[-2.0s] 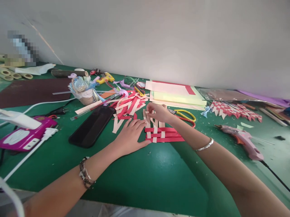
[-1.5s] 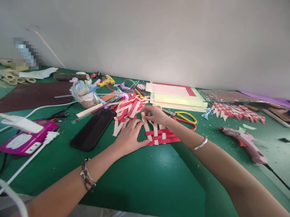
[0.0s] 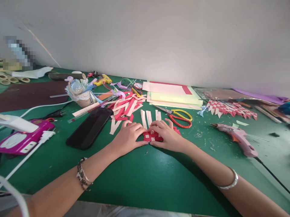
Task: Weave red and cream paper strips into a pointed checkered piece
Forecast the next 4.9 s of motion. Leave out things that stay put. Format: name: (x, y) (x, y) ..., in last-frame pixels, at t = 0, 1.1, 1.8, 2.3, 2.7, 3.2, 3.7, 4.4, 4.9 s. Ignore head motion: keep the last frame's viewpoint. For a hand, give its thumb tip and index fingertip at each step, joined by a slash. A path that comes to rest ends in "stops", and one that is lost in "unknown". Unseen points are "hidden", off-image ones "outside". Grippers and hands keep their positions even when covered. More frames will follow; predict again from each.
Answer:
left hand: (149, 142)/(147, 133) (149, 165)/(157, 140) (151, 171)/(155, 144) (150, 170)/(155, 144) (149, 152)/(149, 139) (149, 143)/(147, 141) (146, 142)/(147, 142) (147, 141)/(148, 143) (147, 142)/(148, 144)
right hand: (150, 142)/(148, 133) (165, 140)/(168, 139) (165, 139)/(169, 146) (167, 139)/(174, 146) (168, 139)/(174, 146) (168, 139)/(173, 145) (169, 140)/(173, 145) (169, 138)/(168, 138) (165, 137)/(171, 139)

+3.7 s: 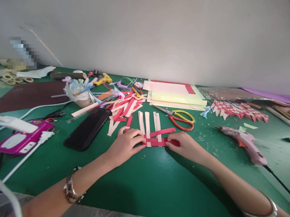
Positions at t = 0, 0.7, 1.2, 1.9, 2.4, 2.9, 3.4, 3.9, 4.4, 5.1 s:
right hand: (168, 143)/(172, 149) (168, 141)/(167, 142) (164, 140)/(170, 142) (165, 140)/(173, 144) (163, 138)/(168, 146) (162, 141)/(165, 148) (164, 142)/(168, 148) (158, 157)/(159, 147) (161, 148)/(159, 144) (159, 149)/(158, 131)

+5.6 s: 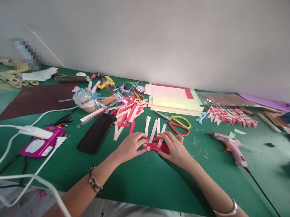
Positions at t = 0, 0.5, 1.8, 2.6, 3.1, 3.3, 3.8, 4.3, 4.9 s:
left hand: (148, 149)/(149, 145) (151, 148)/(154, 139) (159, 148)/(158, 131) (158, 147)/(159, 132) (159, 150)/(161, 136) (161, 153)/(161, 135) stops
right hand: (160, 149)/(158, 136) (162, 142)/(159, 141) (162, 129)/(157, 121) (160, 127)/(157, 128) (166, 140)/(164, 143) (166, 154)/(165, 151) (163, 152)/(162, 151) (163, 159)/(162, 154) (161, 155)/(163, 153)

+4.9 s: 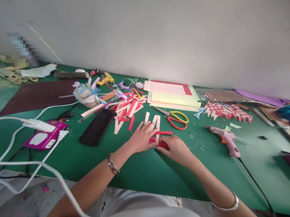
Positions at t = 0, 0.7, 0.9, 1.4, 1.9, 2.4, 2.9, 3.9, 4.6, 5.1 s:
left hand: (159, 144)/(159, 129) (151, 143)/(153, 128) (151, 143)/(152, 128) (152, 145)/(153, 128) (152, 145)/(152, 128) (152, 145)/(152, 128) (152, 144)/(152, 128) (151, 143)/(155, 131) (146, 139)/(143, 128) (145, 139)/(143, 130)
right hand: (159, 147)/(161, 146) (161, 140)/(159, 140) (160, 142)/(159, 140) (161, 146)/(159, 143) (158, 146)/(158, 143) (158, 146)/(157, 144) (156, 148)/(154, 143) (156, 144)/(155, 132) (157, 144)/(155, 136) (155, 147)/(155, 134)

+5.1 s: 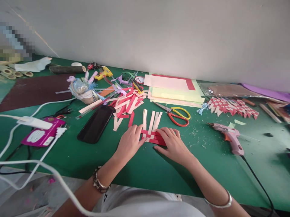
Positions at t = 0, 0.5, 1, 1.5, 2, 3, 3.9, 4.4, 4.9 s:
red and cream woven paper strips: (154, 133) (154, 133) (154, 133) (154, 133) (155, 133) (157, 134) stops
left hand: (145, 136)/(143, 127) (144, 136)/(142, 132) (148, 139)/(144, 131) (150, 141)/(143, 132) (146, 142)/(147, 134) (152, 143)/(154, 130) (161, 143)/(163, 132) (160, 138)/(160, 134) (159, 138)/(161, 127)
right hand: (155, 145)/(155, 131) (152, 146)/(153, 125) (150, 148)/(148, 128) (149, 144)/(149, 128) (149, 145)/(148, 128) (157, 146)/(157, 128) (172, 136)/(168, 135) (167, 134)/(170, 142) (166, 134)/(169, 140)

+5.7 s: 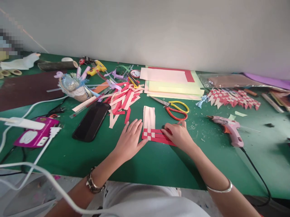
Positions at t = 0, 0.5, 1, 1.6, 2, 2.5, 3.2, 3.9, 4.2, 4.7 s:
left hand: (148, 139)/(145, 123) (147, 139)/(149, 125) (154, 154)/(156, 135) (158, 154)/(157, 134) (158, 154)/(157, 134) (158, 154)/(156, 134) (152, 161)/(155, 142) (151, 163)/(154, 142) (149, 159)/(150, 139) (145, 142)/(145, 134)
right hand: (164, 128)/(167, 133) (164, 128)/(167, 133) (167, 127)/(169, 130) (164, 136)/(164, 134) (168, 134)/(164, 136) (162, 135)/(162, 133) (165, 137)/(159, 136) (159, 135)/(162, 141) (159, 135)/(162, 140) (166, 134)/(166, 133)

